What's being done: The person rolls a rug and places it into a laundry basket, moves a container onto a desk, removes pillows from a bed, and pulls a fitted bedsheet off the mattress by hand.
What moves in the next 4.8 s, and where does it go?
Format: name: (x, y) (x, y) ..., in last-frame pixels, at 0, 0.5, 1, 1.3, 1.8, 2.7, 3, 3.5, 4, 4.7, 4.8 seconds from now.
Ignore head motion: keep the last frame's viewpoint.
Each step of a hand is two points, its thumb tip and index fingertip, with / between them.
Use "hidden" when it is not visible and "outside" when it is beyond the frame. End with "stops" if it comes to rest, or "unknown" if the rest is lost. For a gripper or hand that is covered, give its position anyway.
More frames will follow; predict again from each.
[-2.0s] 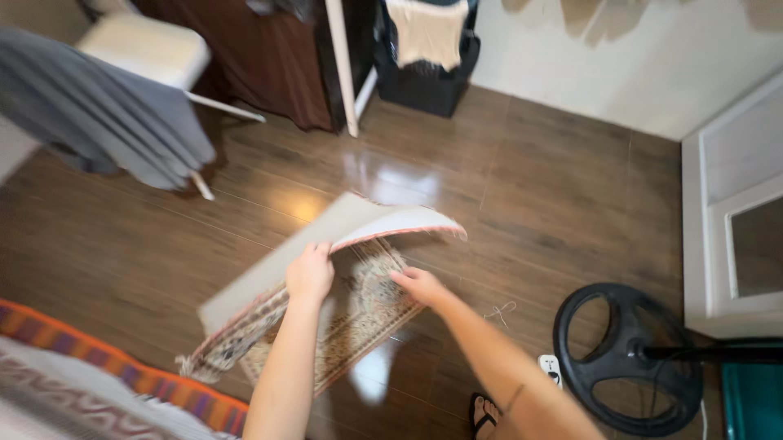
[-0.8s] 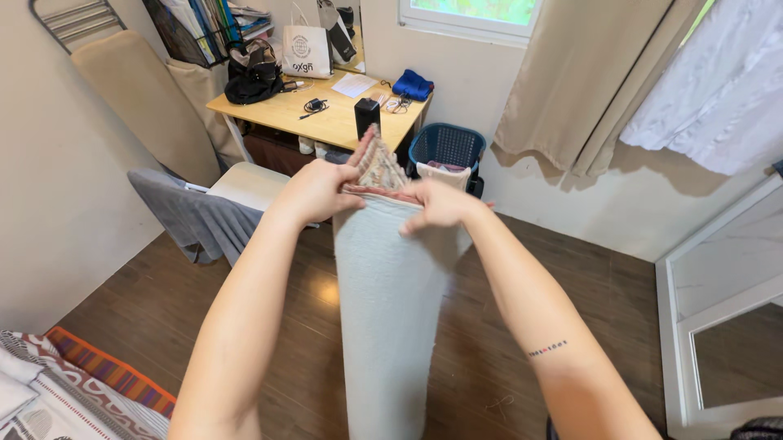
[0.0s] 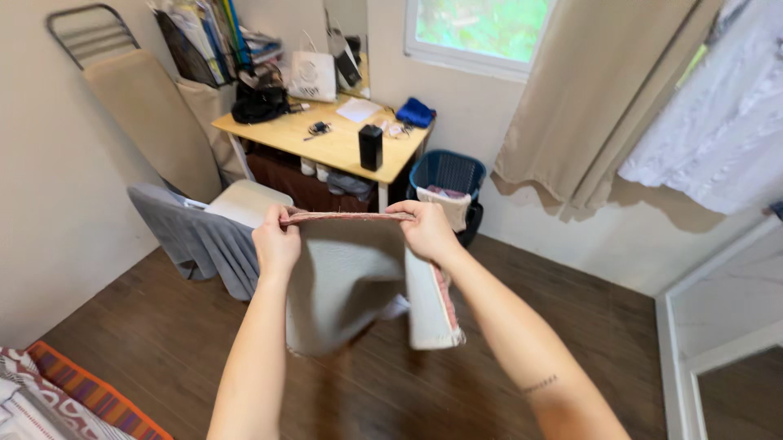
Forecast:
patterned beige rug: (361, 275) (270, 320) (200, 328) (231, 318) (197, 199) (212, 301) (209, 305) (219, 303) (219, 288) (227, 341) (230, 336)
left hand: (291, 221)/(286, 221) (247, 203)/(251, 192) (175, 256)/(186, 223) (182, 257)/(181, 247) (60, 94)/(43, 84) (171, 307)/(184, 290) (173, 305)/(180, 288) (194, 289)/(199, 280) (185, 273)/(187, 264) (188, 350)/(205, 338) (192, 343)/(208, 322)
right hand: (408, 224)/(391, 214) (298, 206)/(266, 154) (263, 178)/(254, 178) (293, 190)/(287, 188) (265, 90)/(252, 88) (210, 326)/(222, 297) (213, 319)/(222, 310) (227, 292)/(232, 285) (231, 281)/(245, 279) (230, 370)/(244, 346) (239, 361)/(250, 340)

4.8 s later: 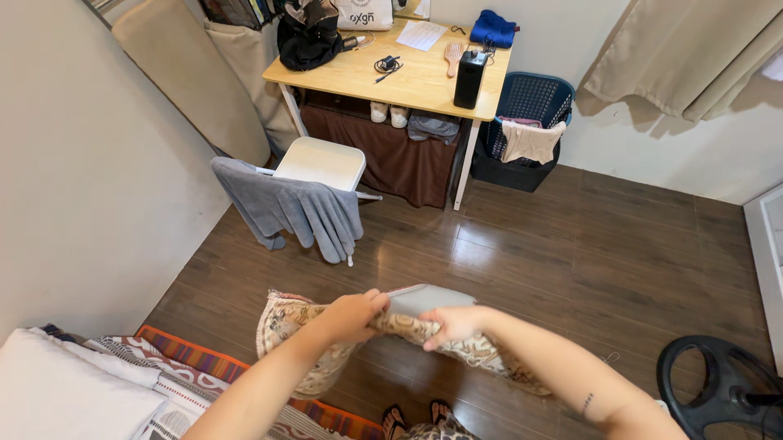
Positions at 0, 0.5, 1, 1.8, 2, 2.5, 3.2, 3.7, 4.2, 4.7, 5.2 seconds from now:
patterned beige rug: (404, 325) (391, 291) (356, 258) (356, 309) (352, 311) (345, 311) (358, 312) (357, 319) (355, 325) (363, 321) (354, 293)
left hand: (374, 338)/(380, 314) (365, 266)/(354, 262) (286, 214)/(280, 201) (317, 306)/(316, 284) (319, 297)/(309, 286) (307, 290)/(298, 281) (300, 325)/(302, 296) (301, 345)/(315, 311) (296, 345)/(315, 324) (346, 330)/(359, 310) (333, 280)/(349, 289)
right hand: (424, 349)/(414, 323) (406, 258)/(408, 247) (345, 235)/(360, 191) (379, 277)/(379, 263) (373, 265)/(367, 253) (364, 274)/(366, 270) (422, 284)/(404, 286) (423, 296)/(399, 290) (425, 277)/(402, 277) (422, 281)/(397, 272) (407, 200)/(395, 183)

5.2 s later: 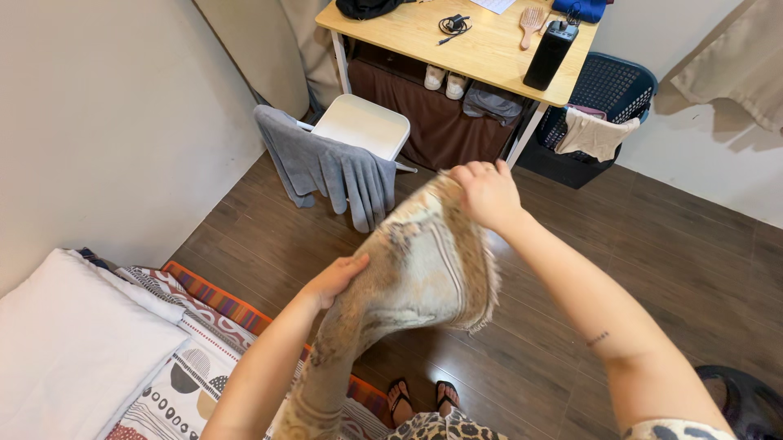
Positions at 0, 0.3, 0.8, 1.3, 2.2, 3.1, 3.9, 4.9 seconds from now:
patterned beige rug: (389, 279) (383, 278) (426, 278) (440, 256) (481, 269) (482, 267) (511, 268) (428, 312)
left hand: (368, 261)/(382, 272) (363, 221)/(377, 221) (408, 204)/(405, 191) (434, 226)/(403, 214) (472, 237)/(479, 225) (482, 202)/(474, 197) (552, 265)/(516, 196) (422, 256)/(429, 201)
right hand: (461, 191)/(452, 171) (400, 249)/(409, 226) (417, 257)/(411, 219) (400, 275)/(405, 230) (485, 252)/(495, 209) (481, 260)/(488, 227) (492, 250)/(503, 232) (505, 223)/(526, 206)

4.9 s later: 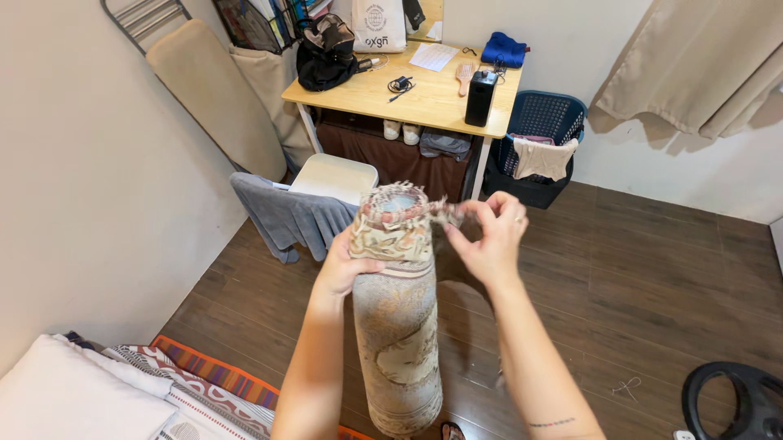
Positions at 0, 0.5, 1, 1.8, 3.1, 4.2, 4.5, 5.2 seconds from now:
patterned beige rug: (398, 318) (373, 329) (374, 339) (381, 316) (376, 328) (379, 337) (391, 321) (420, 318)
left hand: (384, 267)/(384, 220) (359, 299)/(379, 251) (343, 274)/(359, 226) (389, 270)/(374, 253) (374, 286)/(370, 248) (383, 284)/(378, 270) (380, 295)/(371, 273) (392, 288)/(392, 270)
right hand: (453, 229)/(466, 211) (438, 261)/(414, 242) (394, 267)/(393, 261) (396, 255)/(387, 235) (391, 259)/(389, 249) (414, 314)/(410, 278) (421, 270)/(416, 268) (409, 259)/(402, 251)

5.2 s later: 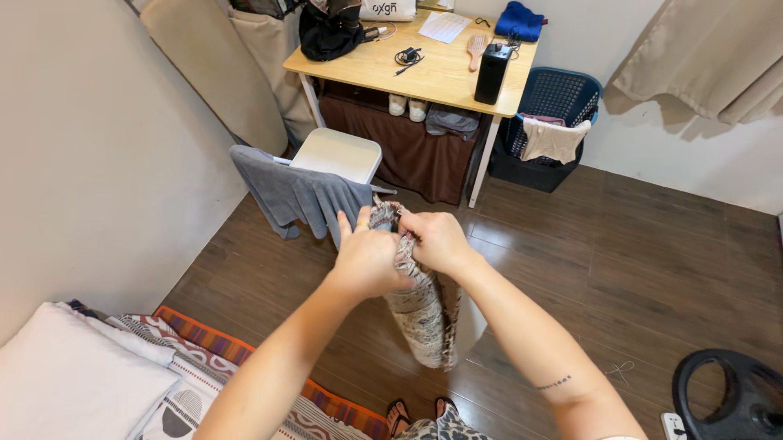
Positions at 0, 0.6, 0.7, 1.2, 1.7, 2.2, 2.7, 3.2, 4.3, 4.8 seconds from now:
patterned beige rug: (420, 299) (366, 310) (365, 309) (400, 298) (417, 272) (515, 204) (548, 168) (585, 124) (644, 105) (705, 76)
left hand: (392, 267)/(392, 249) (348, 286)/(370, 283) (348, 280)/(362, 283) (387, 264)/(382, 239) (419, 241)/(433, 234) (498, 168)/(501, 168) (545, 126)/(548, 115) (553, 100)/(572, 108) (638, 71)/(643, 69) (692, 62)/(696, 62)
right hand: (411, 239)/(404, 230) (419, 263)/(409, 257) (412, 260)/(400, 241) (400, 243)/(394, 231) (472, 245)/(463, 235) (526, 172)/(522, 160) (593, 158)/(594, 139) (614, 103)/(616, 84) (696, 101)/(691, 100) (696, 54)/(698, 49)

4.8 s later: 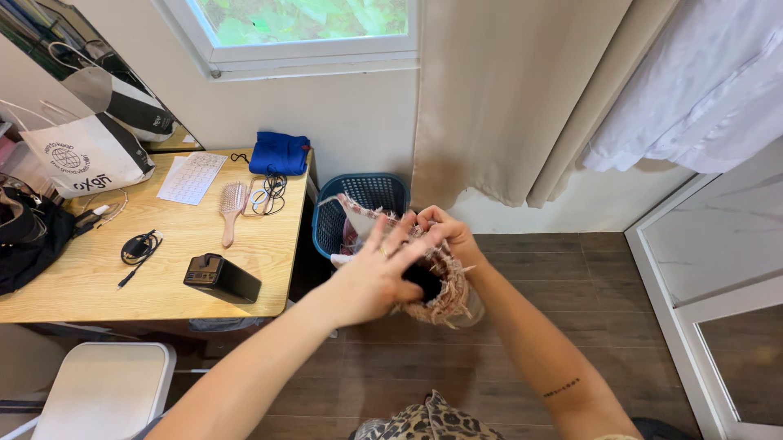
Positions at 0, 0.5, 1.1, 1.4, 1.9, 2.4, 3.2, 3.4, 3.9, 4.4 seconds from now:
patterned beige rug: (440, 287) (435, 256) (351, 153) (320, 105) (338, 164) (342, 193) (347, 198) stops
blue laundry basket with clothes: (358, 211) (358, 211) (358, 211) (358, 211) (358, 211) (358, 211) (354, 225) (355, 232) (362, 244) (364, 264)
black plastic container: (405, 255) (405, 255) (405, 255) (405, 255) (405, 255) (405, 255) (411, 236) (410, 233) (413, 225) (417, 250)
left hand: (403, 302)/(407, 301) (401, 223)/(411, 206) (258, 148)/(253, 131) (243, 89)/(242, 96) (316, 145)/(319, 146) (334, 169)/(321, 166) (340, 216)/(332, 212) (348, 246)/(340, 242) (361, 276)/(347, 282) (372, 296)/(376, 299)
right hand: (428, 238)/(428, 231) (448, 183)/(447, 177) (361, 140)/(370, 112) (333, 97)/(342, 72) (333, 145)/(342, 122) (340, 174)/(353, 160) (394, 205)/(398, 198) (411, 226)/(418, 218) (402, 255)/(419, 246) (427, 267)/(437, 263)

